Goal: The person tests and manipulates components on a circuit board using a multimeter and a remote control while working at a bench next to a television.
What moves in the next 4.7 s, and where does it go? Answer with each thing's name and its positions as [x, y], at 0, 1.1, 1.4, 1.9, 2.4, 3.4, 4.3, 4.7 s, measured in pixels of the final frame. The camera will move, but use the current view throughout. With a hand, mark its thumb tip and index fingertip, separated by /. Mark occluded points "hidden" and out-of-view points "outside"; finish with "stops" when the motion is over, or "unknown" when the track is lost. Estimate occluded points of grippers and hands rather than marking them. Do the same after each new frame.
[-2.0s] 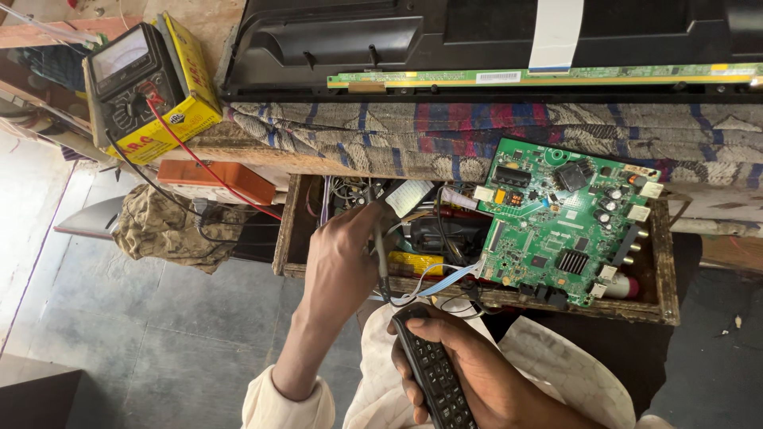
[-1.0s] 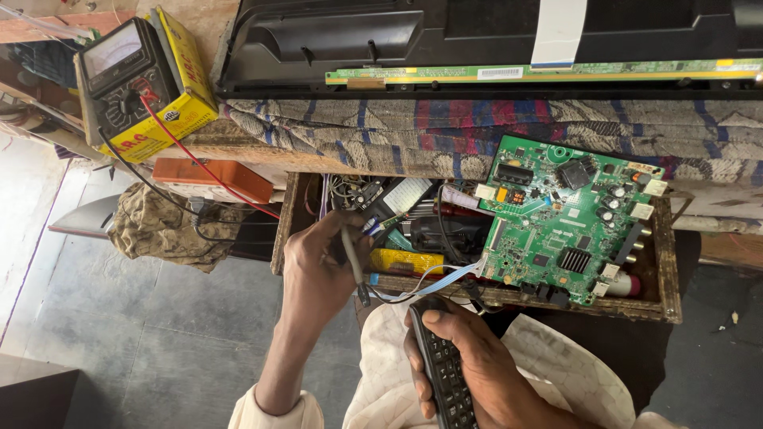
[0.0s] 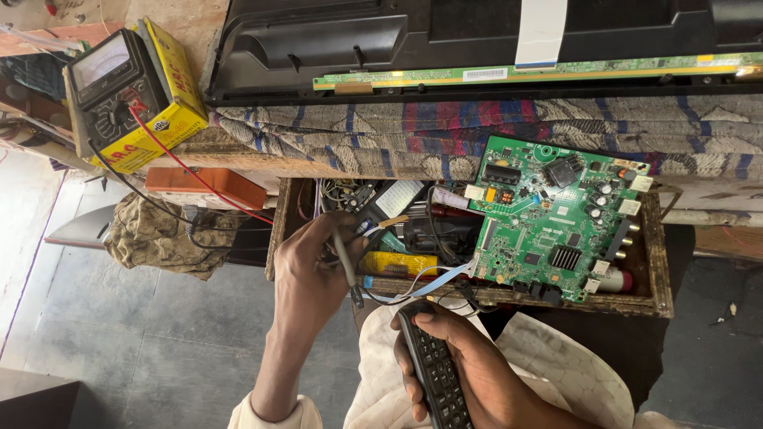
gray multimeter probe with black lead: [346, 265] [332, 258] [326, 267] [319, 259] [318, 255] [317, 255] [321, 257] [324, 258]
small sensor board on white cable: [392, 222] [378, 207] [380, 207] [380, 207] [383, 207] [382, 206] [383, 207] [371, 197]
left hand: [362, 239]/[351, 215] [353, 231]/[336, 209] [344, 236]/[328, 216] [311, 234]/[319, 203] [312, 235]/[322, 204] [312, 231]/[320, 204] [345, 237]/[329, 207] [336, 227]/[331, 210]

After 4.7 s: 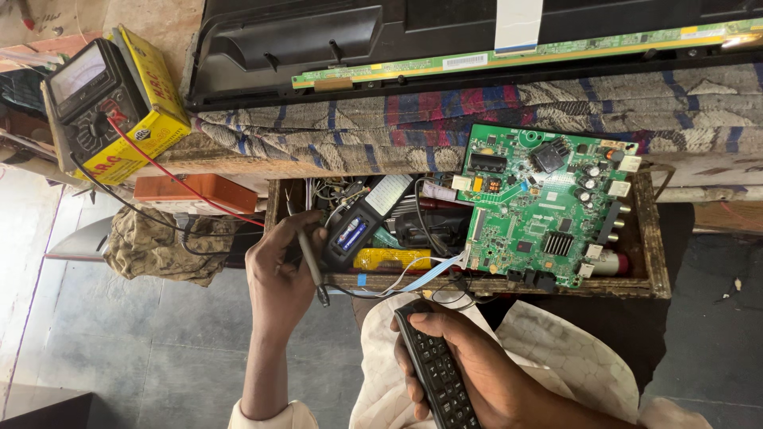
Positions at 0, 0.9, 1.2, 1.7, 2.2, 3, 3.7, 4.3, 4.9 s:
black remote control: [434, 366] [433, 364] [429, 372] [574, 331] [636, 239] [659, 264] stops
gray multimeter probe with black lead: [311, 262] [313, 266] [313, 268] [309, 270] [313, 272] [316, 257] [276, 264] [246, 261] [438, 404]
red multimeter probe: hidden hidden hidden hidden hidden hidden [518, 320] [501, 363] [459, 405]
small sensor board on white cable: [355, 198] [356, 200] [361, 203] [363, 211] [359, 220] [369, 215] [343, 213] [260, 162] [300, 199]
left hand: [322, 231]/[315, 214] [325, 237]/[320, 221] [326, 238]/[320, 220] [325, 241]/[318, 223] [331, 247]/[321, 229] [337, 241]/[322, 217] [307, 242]/[282, 217] [254, 225]/[231, 215] [423, 420]/[424, 411]
right hand: [419, 318]/[397, 329] [425, 306]/[397, 333] [410, 339]/[388, 335] [574, 364]/[577, 306] [612, 267]/[642, 208] [620, 418]/[593, 392] [524, 327]/[521, 305] [502, 378]/[495, 351] outside/[440, 393]

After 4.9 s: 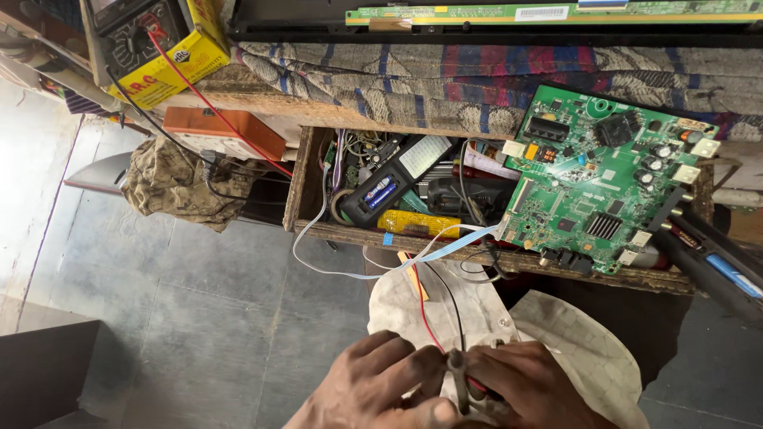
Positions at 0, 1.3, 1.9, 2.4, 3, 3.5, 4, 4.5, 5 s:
gray multimeter probe with black lead: [459, 381] hidden hidden hidden [385, 426] hidden hidden hidden hidden
narrow tan button board on ribbon cable: [414, 276] [386, 280] [373, 276] [372, 266] [375, 258] [359, 328] [276, 270] [347, 210] hidden
left hand: [444, 396]/[454, 387] [377, 270]/[381, 265] [364, 275]/[353, 254] [384, 257]/[371, 257] [381, 263]/[375, 254] [334, 336]/[337, 318] [277, 279]/[282, 250] [333, 214]/[360, 186] [380, 256]/[385, 228]
right hand: [462, 409]/[458, 370] outside/[404, 428] outside outside outside/[395, 426] outside/[403, 413] [416, 419]/[409, 401] [418, 415]/[412, 397] [430, 414]/[423, 394]

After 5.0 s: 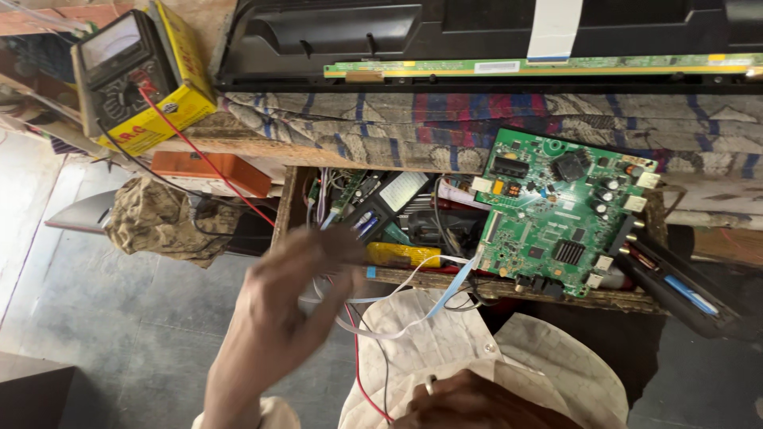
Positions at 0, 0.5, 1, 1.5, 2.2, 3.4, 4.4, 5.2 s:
gray multimeter probe with black lead: hidden [424, 389] [388, 382] [330, 384] [451, 367] [412, 300] [472, 348] [616, 343]
red multimeter probe: hidden hidden [522, 395] [534, 387] [560, 366] [632, 308] [536, 343] [455, 319]
left hand: [354, 284]/[358, 257] [459, 410]/[478, 357] [424, 400]/[447, 378] [378, 391]/[430, 355] [449, 408]/[452, 388] [467, 278]/[453, 250] [502, 297]/[514, 264] [497, 307]/[478, 238]
right hand: outside/[404, 417] [463, 426]/[447, 388] [520, 394]/[528, 364] [534, 375]/[533, 346] [523, 375]/[527, 358] [608, 280]/[638, 251] [510, 315]/[526, 289] [580, 276]/[593, 270]

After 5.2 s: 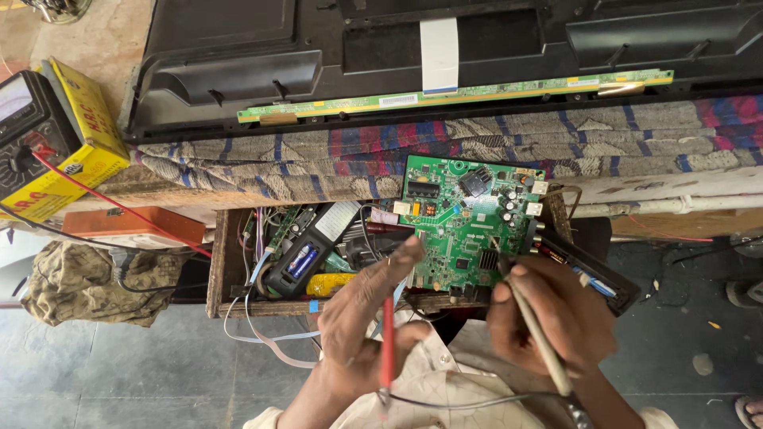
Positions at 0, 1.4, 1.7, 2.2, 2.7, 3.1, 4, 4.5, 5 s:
gray multimeter probe with black lead: [539, 337] [538, 285] [544, 279] [552, 219] [536, 280] stops
red multimeter probe: [387, 337] [407, 324] [400, 342] [413, 329] [409, 317] [411, 313] stops
left hand: [426, 320]/[403, 257] [440, 291]/[437, 265] [438, 295]/[443, 270] [431, 303]/[444, 274] [437, 284]/[435, 265] [436, 281]/[433, 264] [438, 281]/[435, 263] [433, 279]/[431, 264] [440, 282]/[435, 263]
right hand: [505, 278]/[512, 272] [488, 247]/[495, 223] [499, 250]/[505, 224] [523, 231]/[521, 198] [491, 246]/[498, 220] stops

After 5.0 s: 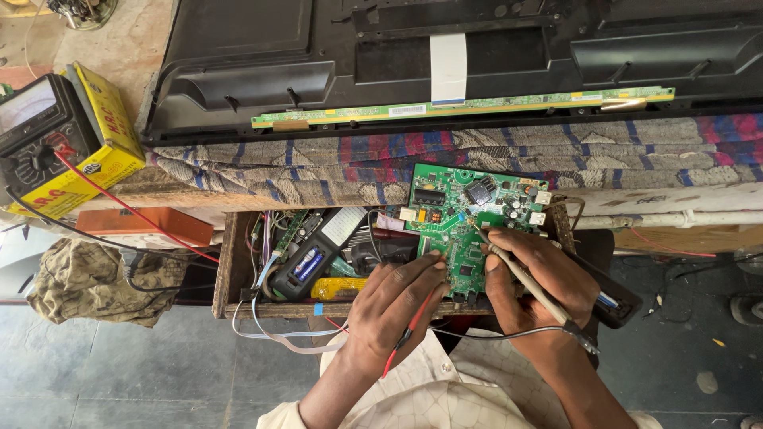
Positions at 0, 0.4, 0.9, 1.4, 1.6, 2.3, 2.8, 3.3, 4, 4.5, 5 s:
gray multimeter probe with black lead: [536, 292] [536, 291] [540, 240] [545, 232] [549, 235] [536, 298] [528, 298] [527, 344] [525, 348] [528, 300] [525, 304]
red multimeter probe: [417, 316] [395, 318] [325, 320] outside outside outside [154, 300] [440, 368] [430, 381] [387, 306] [415, 317]
left hand: [443, 288]/[439, 269] [441, 298]/[426, 276] [356, 291]/[340, 287] outside [3, 150]/outside [42, 166]/[15, 159] [169, 237]/[169, 201] [458, 351]/[450, 306] [465, 349]/[460, 311] [430, 293]/[421, 271] [435, 294]/[436, 267]
right hand: [492, 256]/[498, 233] [487, 251]/[496, 227] [513, 221]/[510, 204] [525, 228]/[511, 201] [530, 239]/[514, 203] [491, 265]/[500, 237] [486, 264]/[492, 238] [481, 310]/[495, 296] [483, 306]/[497, 290] [485, 259]/[489, 246] [485, 259]/[484, 244]

